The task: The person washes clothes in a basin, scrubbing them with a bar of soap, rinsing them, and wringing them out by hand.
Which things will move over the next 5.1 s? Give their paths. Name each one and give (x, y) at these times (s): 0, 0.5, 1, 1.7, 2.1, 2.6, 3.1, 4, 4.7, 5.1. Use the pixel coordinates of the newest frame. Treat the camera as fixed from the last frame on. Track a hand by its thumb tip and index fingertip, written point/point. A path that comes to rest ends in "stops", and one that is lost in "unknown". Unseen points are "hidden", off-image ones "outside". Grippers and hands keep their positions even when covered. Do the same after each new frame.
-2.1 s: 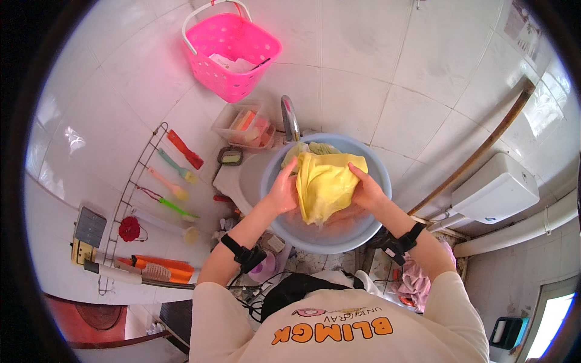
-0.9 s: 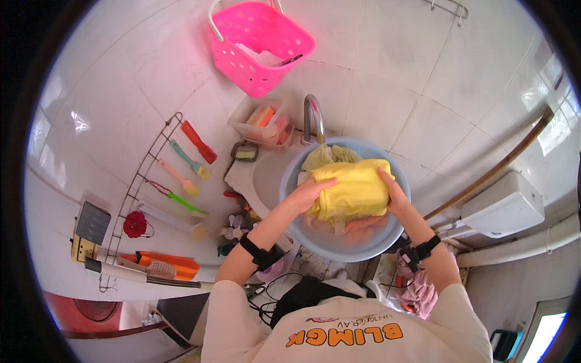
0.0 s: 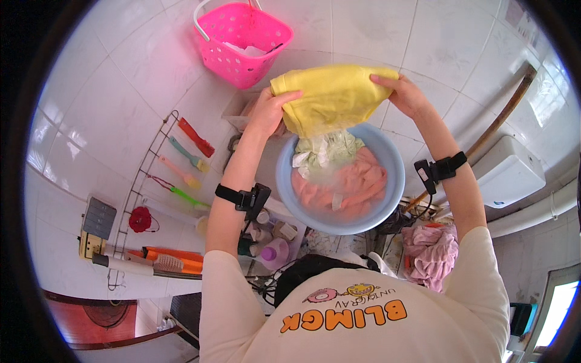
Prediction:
yellow shorts: (332, 97) (345, 176) (339, 178) (338, 186) (338, 181) (345, 172) (345, 178) (336, 189) (335, 184) (341, 187)
left hand: (299, 94)/(303, 85) (317, 201)/(322, 190) (331, 216)/(336, 188) (333, 219)/(335, 211) (330, 220)/(332, 219) (325, 171)/(328, 163) (347, 200)/(336, 179) (340, 219)/(337, 220) (338, 222)/(336, 219) (330, 213)/(337, 191)
right hand: (376, 79)/(368, 78) (381, 192)/(378, 186) (367, 214)/(359, 193) (361, 215)/(356, 207) (363, 213)/(357, 210) (373, 167)/(364, 163) (375, 175)/(372, 173) (366, 216)/(367, 217) (354, 218)/(355, 214) (360, 203)/(362, 188)

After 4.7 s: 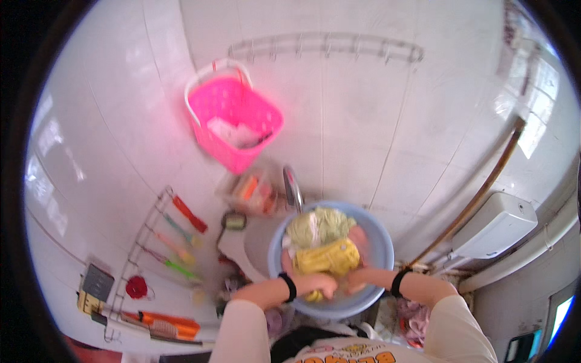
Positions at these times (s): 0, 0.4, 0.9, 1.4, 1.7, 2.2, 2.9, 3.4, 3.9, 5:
yellow shorts: (327, 260) (332, 267) (333, 259) (335, 254) (340, 261) (340, 263) (340, 272) (340, 275) (340, 276) (338, 258)
left hand: (331, 298)/(328, 294) (322, 294)/(329, 271) (324, 260)/(325, 247) (324, 236)/(320, 223) (332, 260)/(332, 256) (334, 265)/(333, 265) (332, 266)/(332, 266) (332, 267)/(333, 266) (330, 268)/(332, 269) (326, 246)/(324, 230)
right hand: (346, 292)/(348, 287) (351, 282)/(353, 266) (353, 247)/(354, 234) (352, 232)/(355, 221) (355, 260)/(352, 254) (348, 258)/(346, 257) (349, 257)/(347, 256) (343, 255)/(344, 256) (341, 257)/(342, 257) (363, 235)/(360, 226)

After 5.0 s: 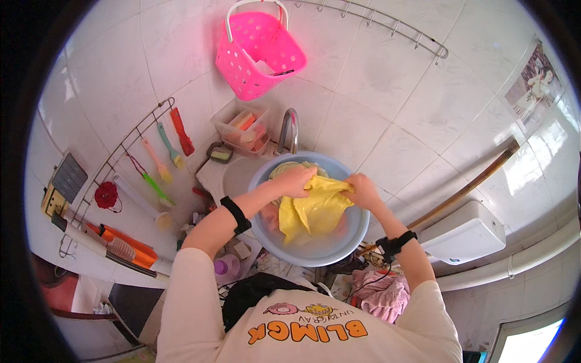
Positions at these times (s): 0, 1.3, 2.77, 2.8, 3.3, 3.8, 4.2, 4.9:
yellow shorts: (316, 208) (316, 215) (312, 215) (311, 215) (326, 178) (312, 197) (310, 214) (307, 222)
left hand: (308, 191)/(311, 176) (314, 222)/(305, 217) (295, 216)/(293, 208) (295, 216)/(294, 206) (306, 159)/(304, 148) (299, 171)/(300, 160) (291, 214)/(295, 211) (289, 228)/(291, 226)
right hand: (344, 193)/(344, 184) (331, 216)/(332, 213) (331, 210)/(331, 206) (333, 209)/(332, 203) (364, 161)/(359, 152) (342, 178)/(341, 170) (330, 222)/(325, 216) (319, 225)/(316, 221)

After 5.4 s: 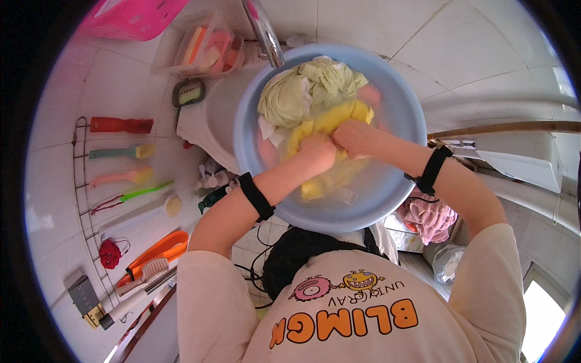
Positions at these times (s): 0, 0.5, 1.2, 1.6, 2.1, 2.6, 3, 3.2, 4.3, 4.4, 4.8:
yellow shorts: (333, 150) (332, 141) (331, 156) (355, 138) (348, 171) (342, 150) (335, 152) (335, 157) (337, 147) (335, 144) (331, 148)
left hand: (320, 158)/(323, 152) (321, 150)/(321, 147) (287, 134)/(294, 120) (288, 89)/(295, 74) (299, 153)/(307, 141) (314, 173)/(326, 122) (309, 176)/(322, 131) (310, 165)/(319, 136) (318, 163)/(319, 130) (320, 162)/(313, 132) (302, 145)/(293, 137)
right hand: (353, 151)/(346, 147) (346, 142)/(341, 139) (380, 121)/(374, 116) (448, 93)/(443, 79) (402, 154)/(396, 146) (364, 176)/(355, 122) (368, 178)/(344, 130) (361, 167)/(345, 138) (360, 157)/(345, 122) (363, 157)/(354, 116) (371, 146)/(368, 116)

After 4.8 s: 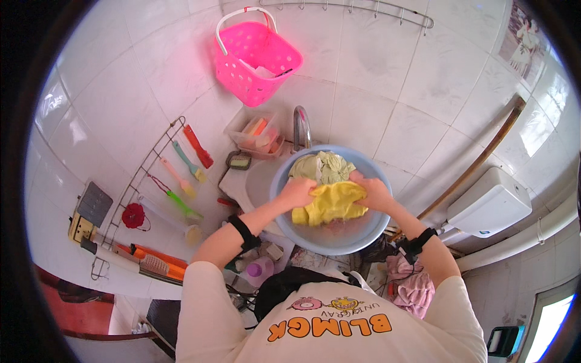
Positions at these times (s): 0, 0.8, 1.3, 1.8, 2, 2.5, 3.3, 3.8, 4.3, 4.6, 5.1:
yellow shorts: (331, 202) (332, 182) (335, 191) (334, 195) (333, 195) (320, 198) (326, 166) (328, 164) (324, 154) stops
salmon-pink knit garment: (343, 224) (343, 224) (343, 224) (343, 224) (343, 224) (343, 224) (343, 224) (343, 224) (343, 219) (347, 211) (341, 189)
left hand: (314, 198)/(309, 192) (318, 165)/(315, 159) (322, 216)/(323, 214) (321, 223)/(323, 222) (323, 221)/(326, 219) (318, 209)/(321, 203) (319, 162)/(321, 149) (323, 189)/(335, 155) (329, 186)/(339, 163) (336, 229)/(326, 221) (322, 165)/(328, 169)
right hand: (356, 201)/(354, 183) (360, 174)/(359, 161) (358, 217)/(352, 214) (355, 222)/(349, 221) (354, 220)/(349, 219) (357, 202)/(352, 197) (362, 153)/(362, 146) (343, 178)/(339, 160) (355, 221)/(356, 213) (356, 206)/(355, 204) (359, 150)/(360, 153)

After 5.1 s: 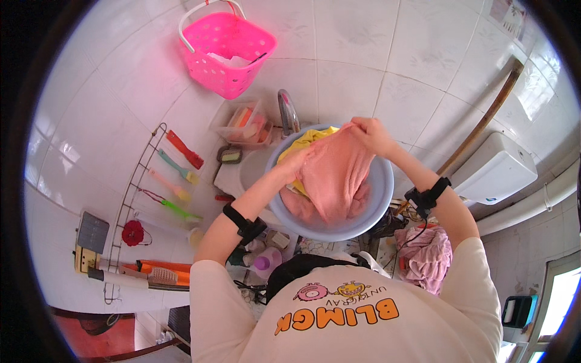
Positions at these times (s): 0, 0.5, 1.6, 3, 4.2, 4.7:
salmon-pink knit garment: (335, 174) (325, 149) (333, 200) (339, 179) (337, 201) (340, 203)
left hand: (313, 149)/(321, 152) (290, 100)/(292, 94) (328, 222)/(333, 197) (313, 160)/(319, 152) (319, 222)/(325, 218) (328, 220)/(328, 217)
right hand: (350, 130)/(351, 132) (347, 95)/(363, 101) (359, 215)/(347, 191) (371, 146)/(372, 140) (359, 225)/(347, 213) (353, 218)/(351, 215)

